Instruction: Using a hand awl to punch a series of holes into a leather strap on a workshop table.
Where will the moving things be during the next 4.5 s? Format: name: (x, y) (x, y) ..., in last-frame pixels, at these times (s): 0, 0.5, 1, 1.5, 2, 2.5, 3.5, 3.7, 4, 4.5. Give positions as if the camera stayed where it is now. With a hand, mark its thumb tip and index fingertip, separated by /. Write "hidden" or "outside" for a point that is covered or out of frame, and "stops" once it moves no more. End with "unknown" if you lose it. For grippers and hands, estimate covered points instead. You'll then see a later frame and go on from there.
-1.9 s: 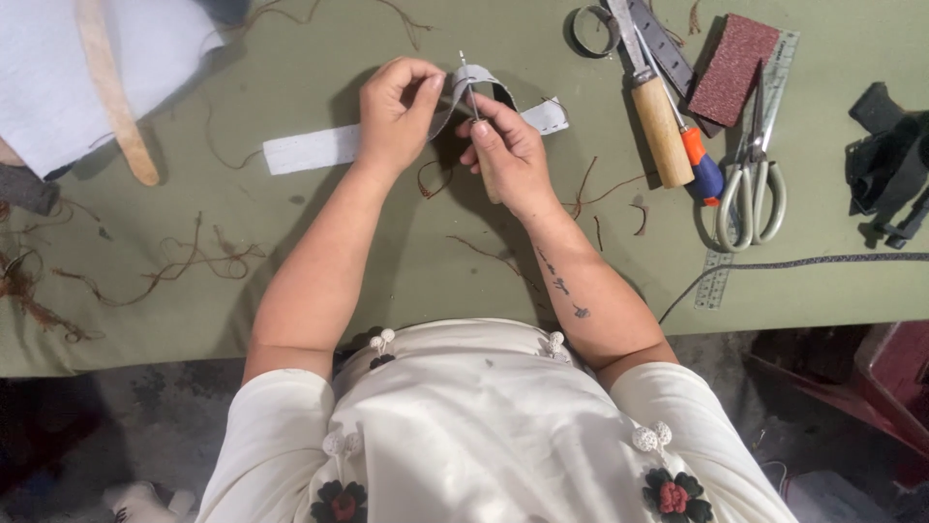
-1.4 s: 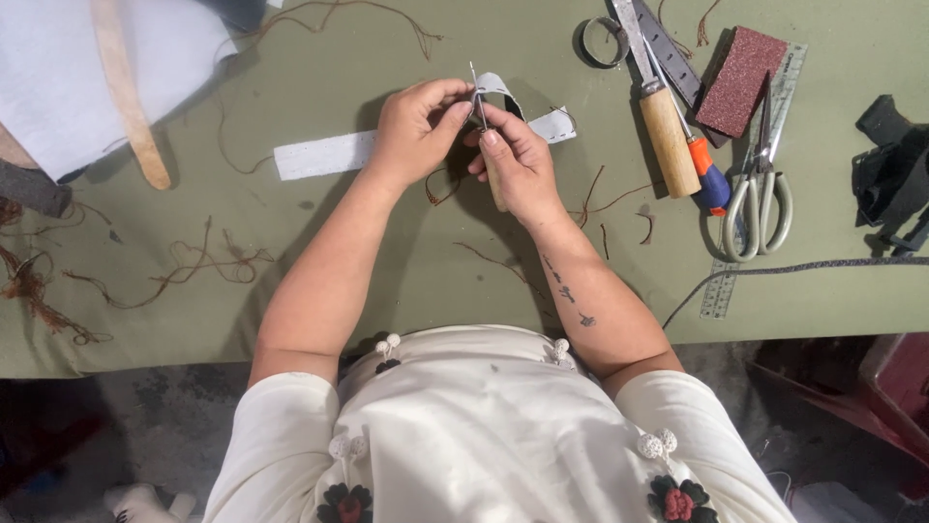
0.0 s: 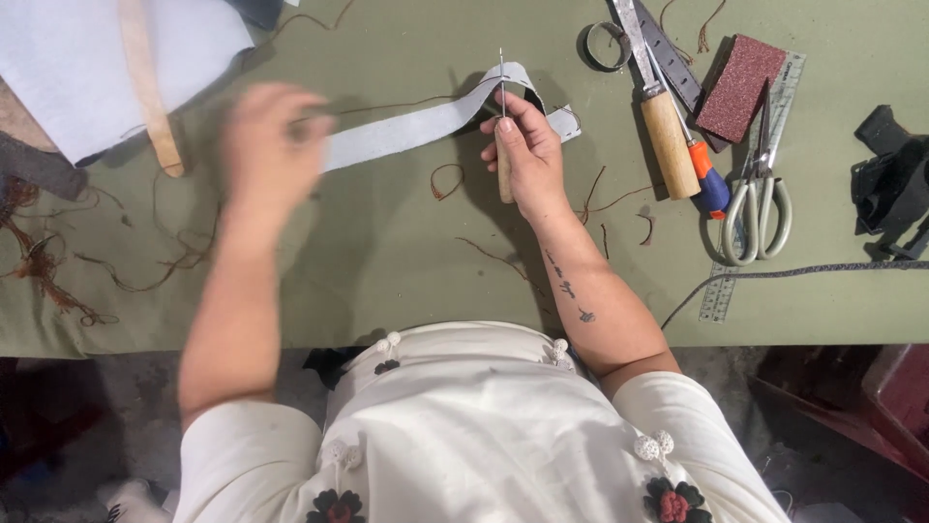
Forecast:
black and grey leather strap: (443, 119) (483, 116) (455, 150) (457, 152) (473, 118) (463, 130) (502, 85) (495, 86) (494, 87) (485, 92)
wooden-handled awl: (504, 128) (502, 127) (499, 132) (498, 132) (516, 124) (510, 128) (499, 132) (499, 133) (494, 137) (493, 144)
long brown stitching thread: (370, 108) (289, 122) (281, 121) (282, 122) (282, 128) (384, 96) (278, 111) stops
left hand: (321, 116)/(319, 103) (479, 93)/(488, 91) (477, 57)/(480, 69) (479, 45)/(482, 54) (414, 123)/(422, 125) (363, 109)/(364, 87) (478, 86)/(482, 88) (475, 84)/(477, 92) (470, 80)/(469, 92) (466, 82)/(462, 94)
right hand: (505, 121)/(498, 95) (503, 123)/(505, 90) (499, 126)/(502, 89) (496, 127)/(494, 92) (519, 114)/(520, 81) (507, 122)/(509, 88) (496, 129)/(497, 95) (494, 127)/(492, 92) (489, 134)/(491, 88) (491, 149)/(481, 99)

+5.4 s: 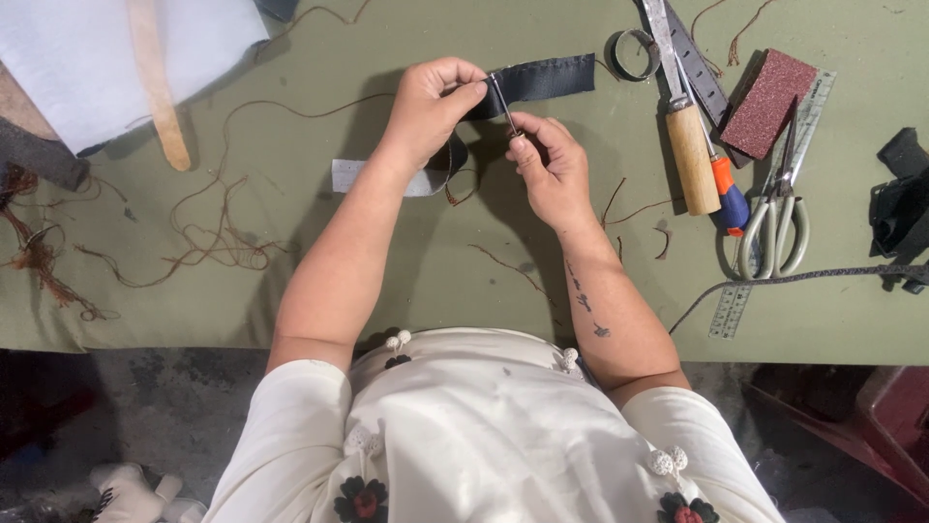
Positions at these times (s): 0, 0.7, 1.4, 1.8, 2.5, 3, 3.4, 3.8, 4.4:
black and grey leather strap: (501, 87) (497, 90) (510, 87) (420, 66) (318, 65) outside (502, 73) (500, 99) (476, 115)
wooden-handled awl: (515, 134) (520, 133) (549, 133) (760, 186) hidden hidden (534, 125) (597, 146) (534, 136)
long brown stitching thread: (290, 113) (289, 111) (520, 97) (555, 82) (587, 109) (589, 181) stops
left hand: (484, 85)/(490, 92) (481, 88)/(484, 100) (493, 93)/(496, 101) (411, 31)/(415, 42) outside outside (476, 88)/(503, 78) (426, 83)/(445, 75) (438, 78)/(433, 89)
right hand: (515, 140)/(510, 119) (524, 136)/(513, 116) (536, 130)/(539, 101) (807, 134)/(812, 123) (895, 212)/(884, 237) (906, 210)/(865, 212) (489, 154)/(564, 49) (569, 159)/(577, 73) (489, 140)/(518, 82)

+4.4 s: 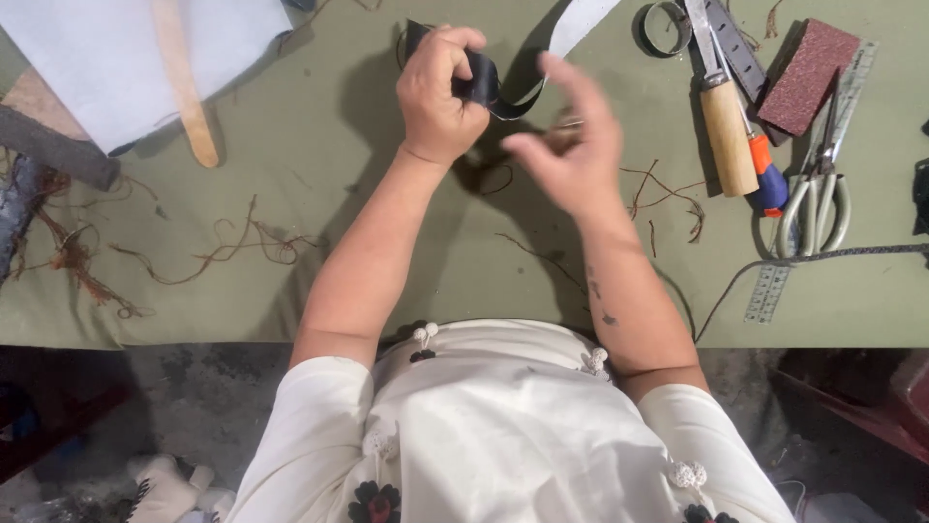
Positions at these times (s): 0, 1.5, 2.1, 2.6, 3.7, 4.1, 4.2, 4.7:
black and grey leather strap: (505, 106) (515, 62) (541, 51) (541, 51) (540, 59) (538, 71) (537, 71) (543, 79)
wooden-handled awl: (566, 125) (544, 105) (518, 117) (517, 118) (518, 121) stops
left hand: (466, 70)/(461, 81) (491, 60)/(498, 55) (486, 58)/(495, 48) (485, 61)/(494, 51) (487, 61)/(494, 54) (490, 57)/(495, 55) (489, 57)/(494, 56) (490, 60)/(497, 68)
right hand: (519, 131)/(551, 70) (536, 122)/(552, 77) (516, 132)/(515, 93) (516, 133)/(513, 95) (518, 134)/(515, 96) stops

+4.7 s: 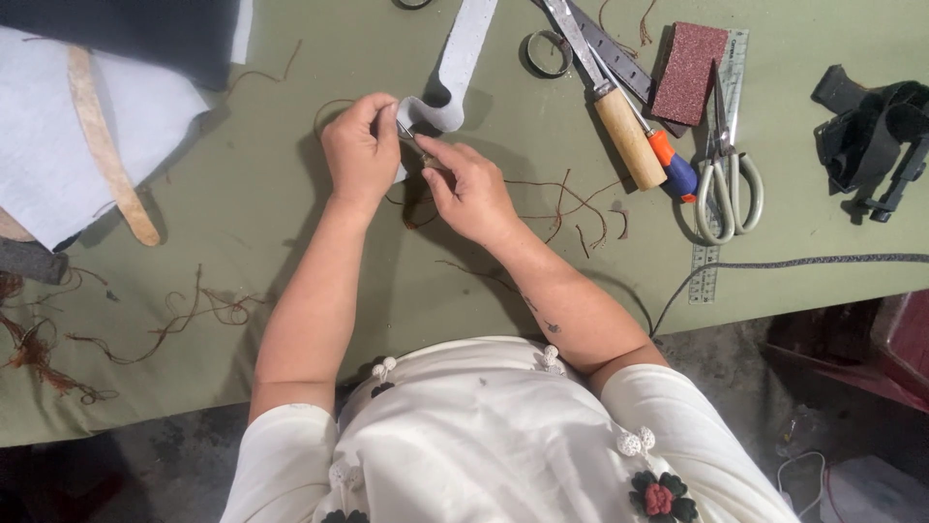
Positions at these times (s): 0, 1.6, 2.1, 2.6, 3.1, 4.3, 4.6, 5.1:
wooden-handled awl: (428, 160) (430, 151) (427, 151) (427, 147) (436, 139) (425, 151) (423, 156) (423, 160)
long brown stitching thread: (537, 183) (328, 107) (357, 96) hidden hidden (370, 58) stops
left hand: (388, 106)/(397, 111) (385, 101)/(407, 90) (282, 57)/(286, 28) unknown
right hand: (431, 172)/(419, 140) (427, 163)/(424, 135) (422, 163)/(417, 135) (425, 157)/(419, 131) (429, 149)/(426, 118) (417, 158)/(416, 148) (416, 163)/(415, 149) (418, 171)/(412, 134)

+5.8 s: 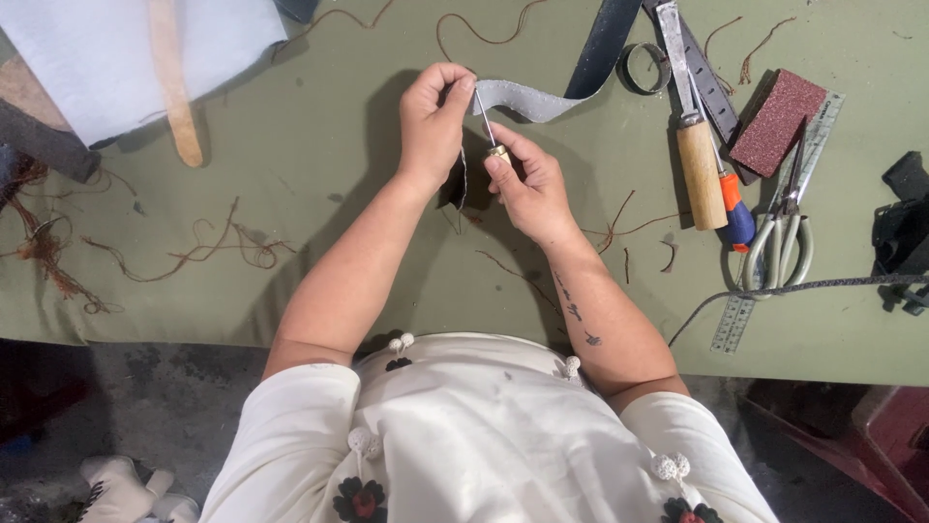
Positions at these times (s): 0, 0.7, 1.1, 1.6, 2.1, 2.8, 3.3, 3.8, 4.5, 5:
black and grey leather strap: (531, 103) (536, 103) (541, 97) (498, 59) (493, 64) (491, 67) (502, 60) stops
wooden-handled awl: (498, 151) (500, 152) (496, 155) (490, 154) (491, 155) (494, 150) (504, 143) (513, 140) (507, 140) (573, 125)
long brown stitching thread: (476, 33) (476, 33) (476, 33) (476, 33) (476, 33) (476, 33) (471, 28) (472, 28) (470, 37) (533, 98)
left hand: (468, 80)/(473, 91) (471, 83)/(477, 88) (467, 85)/(468, 97) (464, 76)/(464, 86) (464, 71)/(462, 82) (467, 74)/(471, 85) (474, 85)/(483, 90) (470, 85)/(476, 93) (483, 99)/(484, 105) (483, 105)/(483, 110)
right hand: (489, 158)/(488, 126) (491, 162)/(497, 124) (488, 167)/(491, 130) (482, 163)/(486, 127) (490, 158)/(479, 128) (487, 159)/(491, 124) (502, 149)/(499, 118) (512, 145)/(506, 117) (506, 146)/(504, 114) (572, 123)/(593, 76)

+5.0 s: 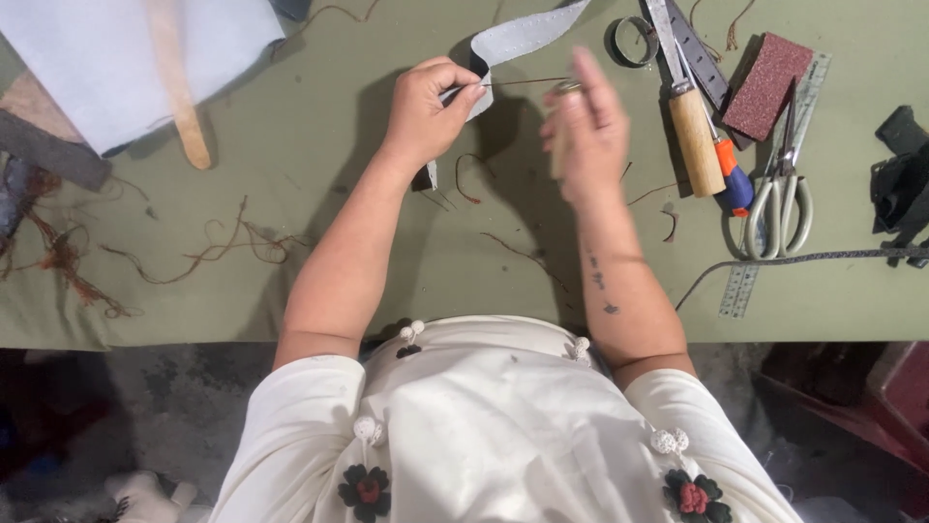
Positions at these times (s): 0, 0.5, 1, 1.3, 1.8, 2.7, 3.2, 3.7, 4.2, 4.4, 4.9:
black and grey leather strap: (491, 46) (486, 48) (307, 20) (211, 38) (385, 20) (473, 57) (492, 90) (543, 57) (473, 73) (477, 74) (504, 64)
wooden-handled awl: (566, 102) (826, 112) (810, 138) (815, 128) (565, 116) (515, 135) (562, 120) (641, 96) (612, 105) (615, 105) (634, 106)
long brown stitching thread: (525, 80) (632, 69) (525, 85) (509, 70) (582, 90) (582, 90) (582, 90) (532, 48) (543, 67) (547, 74) (556, 90)
left hand: (477, 89)/(478, 94) (457, 68)/(461, 72) outside outside (397, 32)/outside (481, 100)/(509, 76) (480, 95)/(478, 97) (439, 82)/(443, 80) (358, 53)/(348, 26) (444, 71)/(437, 46) (512, 76)/(494, 46)
right hand: (565, 100)/(582, 52) (851, 88)/(883, 50) (789, 134)/(866, 91) (771, 122)/(830, 82) (530, 124)/(555, 67) (485, 142)/(495, 126) (540, 119)/(543, 102) (638, 76)/(636, 71) (613, 78)/(594, 60) (628, 76)/(605, 52) (646, 74)/(655, 41)

